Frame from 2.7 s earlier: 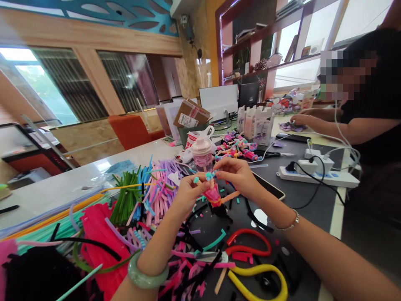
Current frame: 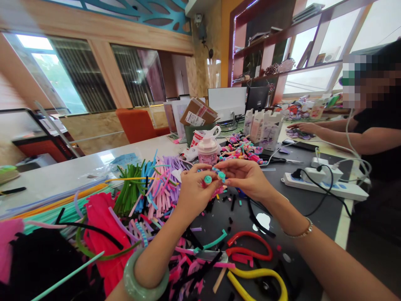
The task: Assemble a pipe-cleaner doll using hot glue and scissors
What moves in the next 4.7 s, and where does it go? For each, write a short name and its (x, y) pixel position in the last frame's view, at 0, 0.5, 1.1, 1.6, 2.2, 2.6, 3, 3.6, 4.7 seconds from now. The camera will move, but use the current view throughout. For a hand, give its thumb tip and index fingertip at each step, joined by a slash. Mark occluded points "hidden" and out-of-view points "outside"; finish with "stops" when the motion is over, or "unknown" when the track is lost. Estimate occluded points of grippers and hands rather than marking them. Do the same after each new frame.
right hand: (223, 186)/(220, 168) (223, 186)/(224, 169) (222, 185)/(225, 171) (225, 185)/(225, 176) (226, 183)/(224, 181) (224, 181)/(223, 185) (224, 180)/(223, 186) (223, 181)/(223, 185) (225, 179)/(223, 182)

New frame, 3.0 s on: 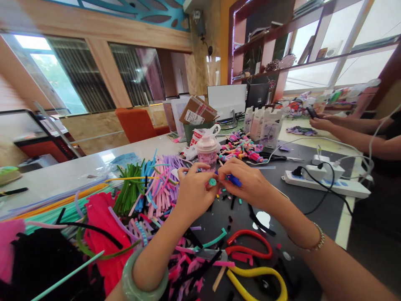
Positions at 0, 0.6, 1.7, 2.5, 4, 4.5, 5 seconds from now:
pink pipe-cleaner doll: (216, 185) (215, 185) (213, 186) (212, 185) (203, 186) (208, 196) (210, 198)
left hand: (217, 184)/(219, 185) (218, 185)/(221, 185) (217, 181)/(217, 176) (220, 183)/(216, 178) (209, 177)/(204, 177) (206, 183)/(200, 179) (210, 185)/(204, 184)
right hand: (223, 179)/(222, 185) (222, 180)/(222, 184) (223, 178)/(221, 181) (220, 178)/(219, 176) (217, 176)/(214, 173) (214, 184)/(212, 180) (213, 187)/(213, 183)

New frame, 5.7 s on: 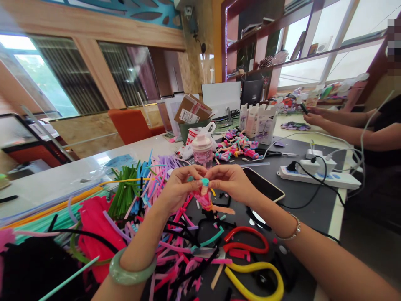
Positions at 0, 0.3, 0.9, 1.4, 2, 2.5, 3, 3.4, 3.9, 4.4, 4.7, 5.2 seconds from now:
left hand: (206, 184)/(200, 183) (206, 183)/(200, 183) (207, 183)/(199, 183) (207, 183)/(199, 184) (208, 183)/(199, 185) (208, 183)/(200, 185) (206, 177)/(200, 179) stops
right hand: (206, 187)/(206, 181) (205, 188)/(206, 182) (205, 187)/(208, 183) (204, 187)/(209, 183) (204, 187)/(209, 183) (206, 186)/(208, 182) (206, 187)/(205, 180) (203, 182)/(206, 177) (204, 178)/(208, 175) (206, 175)/(211, 176) stops

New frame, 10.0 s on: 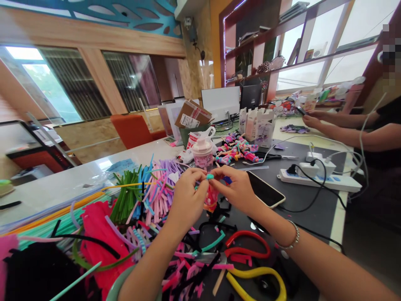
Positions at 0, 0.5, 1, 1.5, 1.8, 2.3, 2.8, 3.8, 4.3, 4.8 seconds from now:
pink pipe-cleaner doll: (211, 196) (210, 197) (208, 199) (207, 200) (207, 200) (206, 201) (204, 201) (204, 203) (204, 206) (206, 205)
left hand: (205, 181)/(208, 192) (208, 182)/(207, 191) (207, 186)/(202, 186) (207, 184)/(208, 180) (206, 183)/(209, 180) (205, 183)/(211, 186) (202, 183)/(210, 186) (207, 187)/(213, 187) (208, 196)/(210, 188) (206, 191)/(210, 181)
right hand: (210, 179)/(209, 181) (209, 181)/(208, 182) (208, 184)/(206, 186) (209, 184)/(206, 185) (208, 184)/(206, 185) (208, 187)/(204, 185) (205, 190)/(203, 185) (204, 197)/(206, 188) (204, 200)/(204, 193) (206, 193)/(207, 187)

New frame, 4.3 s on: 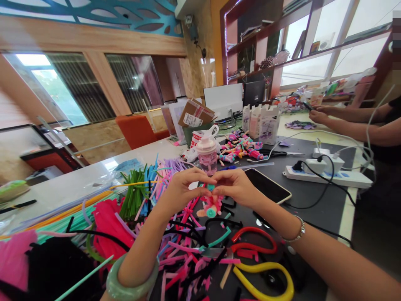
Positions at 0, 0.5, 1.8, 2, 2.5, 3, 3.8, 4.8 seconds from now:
pink pipe-cleaner doll: (211, 201) (213, 200) (215, 182) (215, 182) (208, 184) (209, 187) (195, 206) (195, 206)
left hand: (214, 192)/(216, 184) (212, 187)/(216, 177) (230, 196)/(221, 192) (230, 196)/(220, 191) (221, 195)/(215, 192) (215, 205)/(213, 196) (182, 188)/(184, 191) (182, 188)/(180, 192)
right hand: (210, 195)/(210, 189) (212, 189)/(213, 184) (230, 156)/(233, 163) (243, 181)/(254, 187) (262, 187)/(271, 192) (238, 180)/(245, 177) (239, 180)/(239, 177) (257, 184)/(262, 177)

